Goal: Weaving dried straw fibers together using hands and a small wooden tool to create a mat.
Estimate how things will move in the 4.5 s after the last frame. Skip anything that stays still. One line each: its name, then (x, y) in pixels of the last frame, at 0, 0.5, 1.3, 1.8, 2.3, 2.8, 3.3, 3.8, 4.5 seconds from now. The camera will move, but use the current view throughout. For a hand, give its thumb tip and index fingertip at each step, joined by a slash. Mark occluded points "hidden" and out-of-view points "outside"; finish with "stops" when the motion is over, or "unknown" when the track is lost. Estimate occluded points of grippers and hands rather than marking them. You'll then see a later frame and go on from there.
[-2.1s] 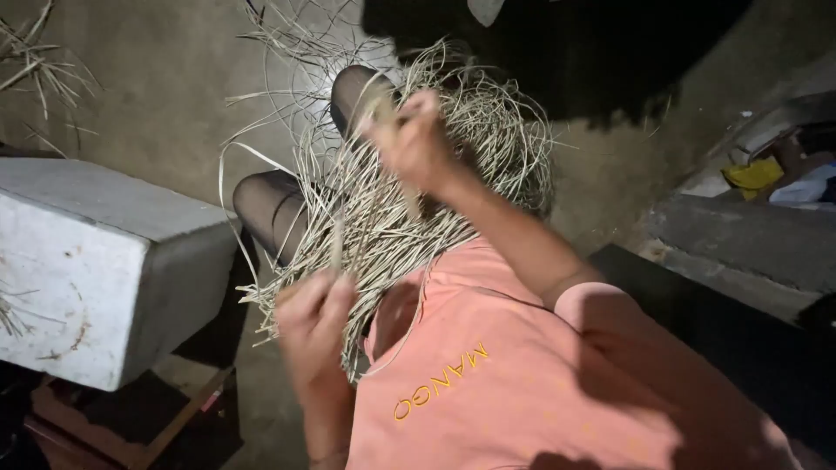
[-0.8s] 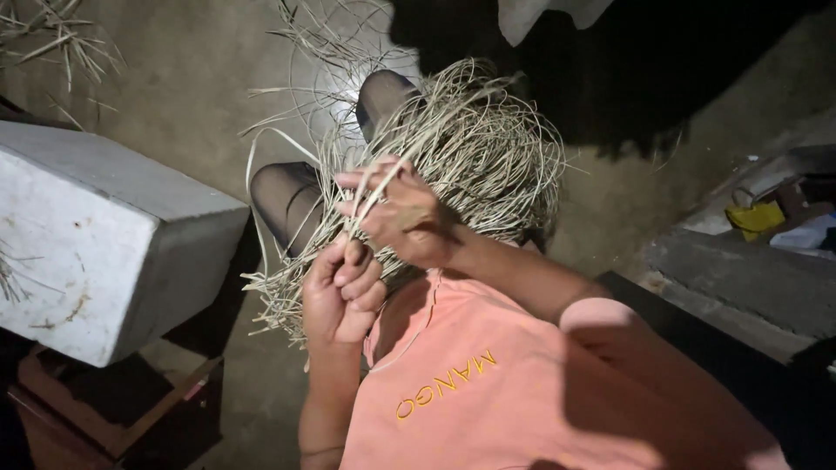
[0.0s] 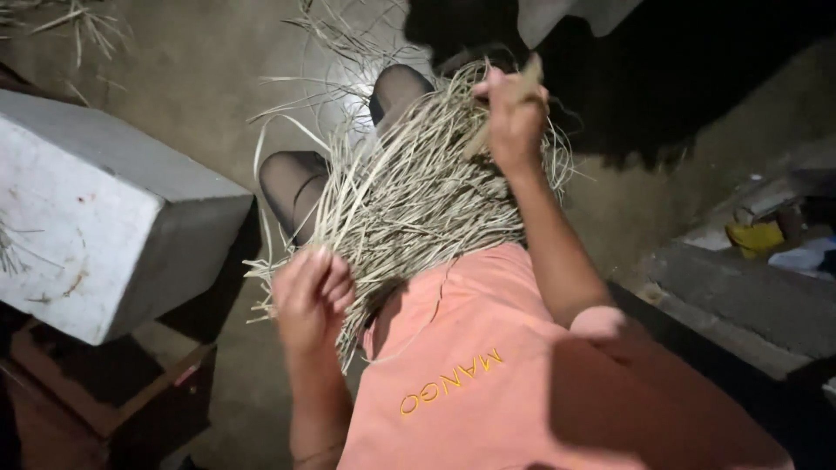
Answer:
flat wooden tool: (507, 104) (397, 196) (370, 208) (478, 67) (408, 146) (475, 127) (452, 106) (461, 121) (412, 162)
small bunch of straw strands: (372, 176) (380, 212) (377, 213) (379, 179) (394, 200) (394, 163) (411, 190) (387, 158) (369, 179)
left hand: (322, 258)/(337, 275) (379, 247)/(381, 261) (374, 242)/(370, 266) (332, 259)/(342, 286) (387, 245)/(387, 264) (353, 226)/(355, 238) (384, 272)/(385, 293) (360, 224)/(357, 238) (379, 228)/(373, 238)
right hand: (488, 81)/(474, 106) (361, 174)/(394, 205) (334, 210)/(364, 218) (454, 56)/(452, 86) (376, 139)/(401, 168) (449, 118)/(441, 118) (425, 87)/(439, 114) (463, 117)/(431, 117) (376, 147)/(371, 156)

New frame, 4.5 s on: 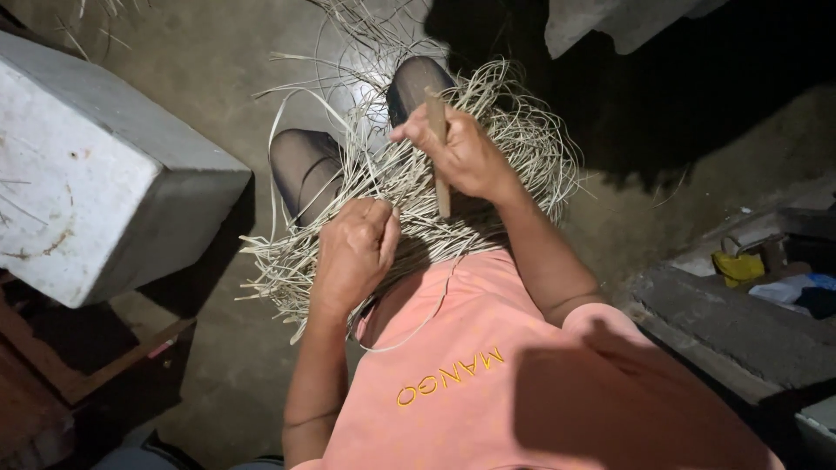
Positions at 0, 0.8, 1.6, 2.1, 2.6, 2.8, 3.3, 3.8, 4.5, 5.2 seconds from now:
flat wooden tool: (439, 150) (503, 86) (470, 161) (425, 138) (522, 80) (489, 129) (399, 199) (453, 111) (413, 135) (435, 180)
small bunch of straw strands: (392, 163) (431, 186) (404, 143) (407, 179) (405, 157) (409, 153) (391, 184) (409, 193) (423, 153) (412, 159)
left hand: (395, 214)/(387, 224) (363, 291)/(355, 312) (371, 193)/(381, 203) (395, 220)/(394, 240) (352, 233)/(350, 252) (372, 215)/(366, 238) (396, 214)/(381, 234) (362, 287)/(349, 318) (418, 190)/(412, 201) (405, 188)/(408, 205)
right hand: (406, 130)/(397, 140) (489, 46)/(480, 64) (471, 129)/(423, 127) (395, 128)/(382, 129) (514, 48)/(498, 29) (479, 108)/(454, 114) (362, 183)/(375, 206) (422, 74)/(444, 114) (390, 135)/(416, 147) (406, 141)/(423, 155)

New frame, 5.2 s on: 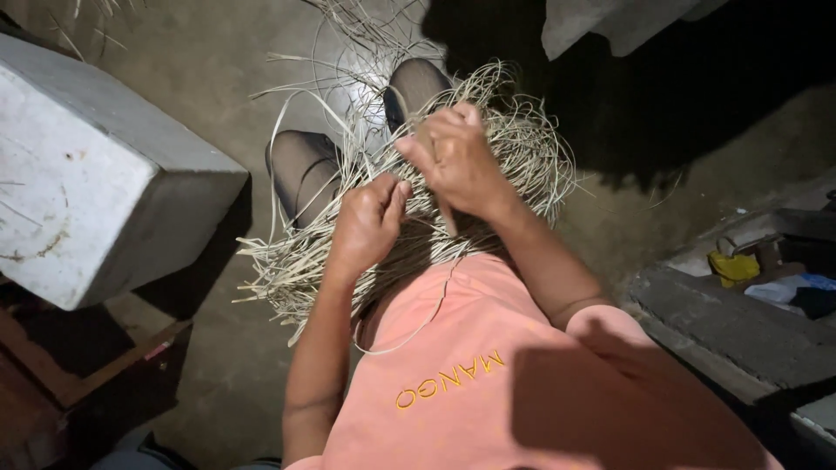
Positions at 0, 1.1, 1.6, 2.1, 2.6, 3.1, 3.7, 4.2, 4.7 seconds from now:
flat wooden tool: (435, 180) (437, 150) (440, 137) (443, 125) (386, 200) (482, 76) (417, 156) (449, 121) (484, 84)
small bunch of straw strands: (411, 159) (426, 176) (405, 185) (420, 200) (391, 204) (402, 148) (387, 192) (372, 206) (413, 198)
left hand: (404, 188)/(407, 206) (418, 208)/(419, 227) (393, 224)/(388, 243) (405, 273)/(401, 284) (391, 227)/(385, 248) (368, 248)/(372, 265) (385, 252)/(389, 269) (358, 234)/(366, 238) (362, 270)/(374, 280)
right hand: (406, 141)/(423, 155) (410, 119)/(429, 141) (394, 166)/(395, 157) (419, 77)/(439, 111) (350, 195)/(384, 202) (458, 40)/(477, 58) (384, 127)/(417, 141) (376, 197)/(372, 202) (478, 42)/(481, 76)

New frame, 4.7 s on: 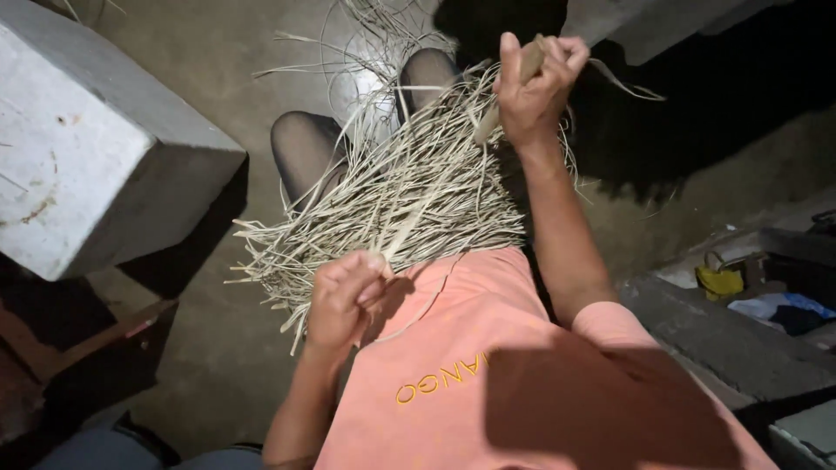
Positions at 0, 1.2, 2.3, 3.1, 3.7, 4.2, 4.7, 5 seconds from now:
flat wooden tool: (511, 89) (413, 220) (356, 180) (401, 173) (357, 179) (426, 155) (383, 158) (414, 133)
small bunch of straw strands: (431, 196) (378, 187) (358, 209) (356, 175) (354, 194) (359, 217) (387, 184) (412, 188)
left hand: (374, 264)/(385, 275) (370, 234)/(382, 244) (353, 238)/(350, 249) (348, 209)/(346, 230) (358, 216)/(352, 236) (314, 276)/(299, 260) (396, 202)/(396, 215) (407, 219)/(406, 243)
right hand: (509, 47)/(508, 80) (388, 218)/(353, 216) (328, 163)/(336, 173) (370, 137)/(364, 152) (331, 169)/(346, 180) (387, 115)/(396, 111) (365, 152)/(385, 157) (385, 124)/(402, 133)

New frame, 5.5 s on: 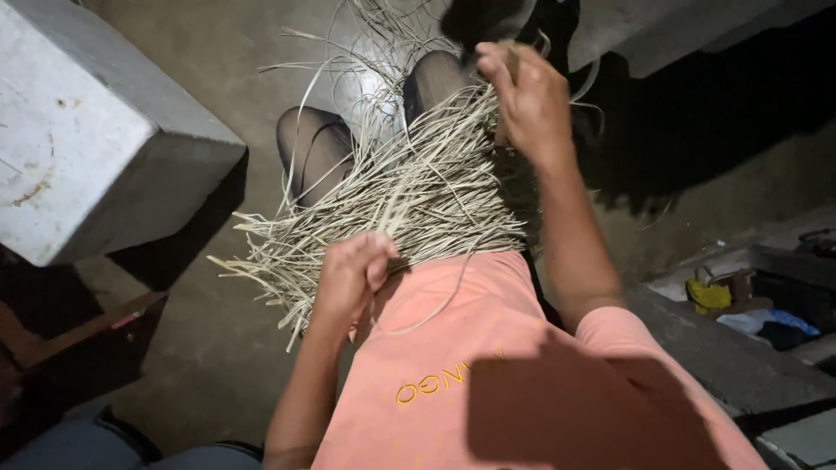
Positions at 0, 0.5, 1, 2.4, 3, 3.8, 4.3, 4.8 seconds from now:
flat wooden tool: (507, 89) (418, 197) (513, 87) hidden hidden hidden (454, 134) (409, 153)
small bunch of straw strands: (418, 176) (396, 206) (416, 172) (428, 207) (399, 204) (399, 193) (376, 215) (407, 177)
left hand: (380, 242)/(391, 255) (382, 222)/(390, 227) (371, 254)/(380, 263) (407, 257)/(402, 276) (381, 222)/(390, 225) (386, 223)/(386, 231) (308, 288)/(309, 293) (411, 198)/(408, 199)
right hand: (485, 59)/(484, 54) (385, 177)/(399, 208) (499, 55)/(507, 77) (429, 109)/(436, 119) (386, 195)/(396, 212) (406, 166)/(404, 166) (419, 95)/(439, 112) (386, 142)/(400, 147)

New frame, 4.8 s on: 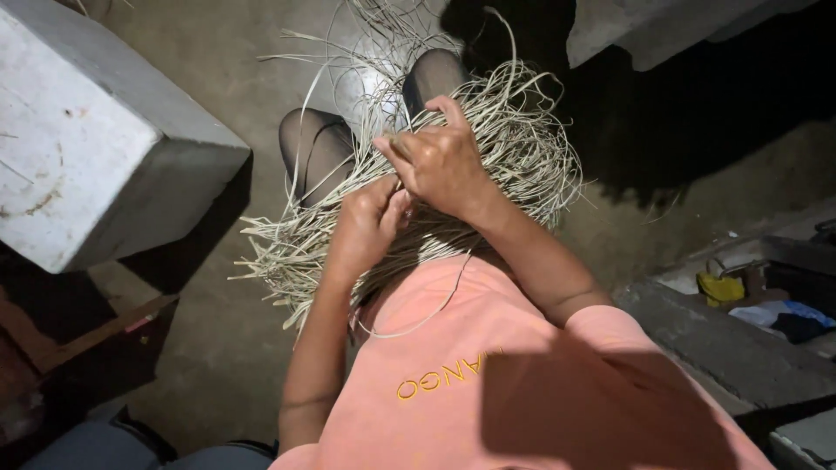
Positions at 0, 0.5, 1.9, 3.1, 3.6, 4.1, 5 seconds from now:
flat wooden tool: (404, 151) (441, 174) (488, 63) (496, 33) (449, 220) (412, 221) (455, 212)
small bunch of straw strands: (402, 176) (406, 171) (425, 171) (424, 154) (379, 155) (379, 163) (381, 165)
left hand: (407, 196)/(404, 197) (391, 202)/(395, 198) (384, 247)/(395, 252) (385, 241)/(397, 251) (377, 191)/(391, 196) (377, 201)/(389, 213) (383, 210)/(393, 223)
right hand: (380, 142)/(395, 146) (394, 136)/(403, 126) (457, 53)/(469, 82) (454, 27)/(470, 33) (413, 154)/(391, 177) (391, 196)/(401, 203) (423, 183)/(416, 182)

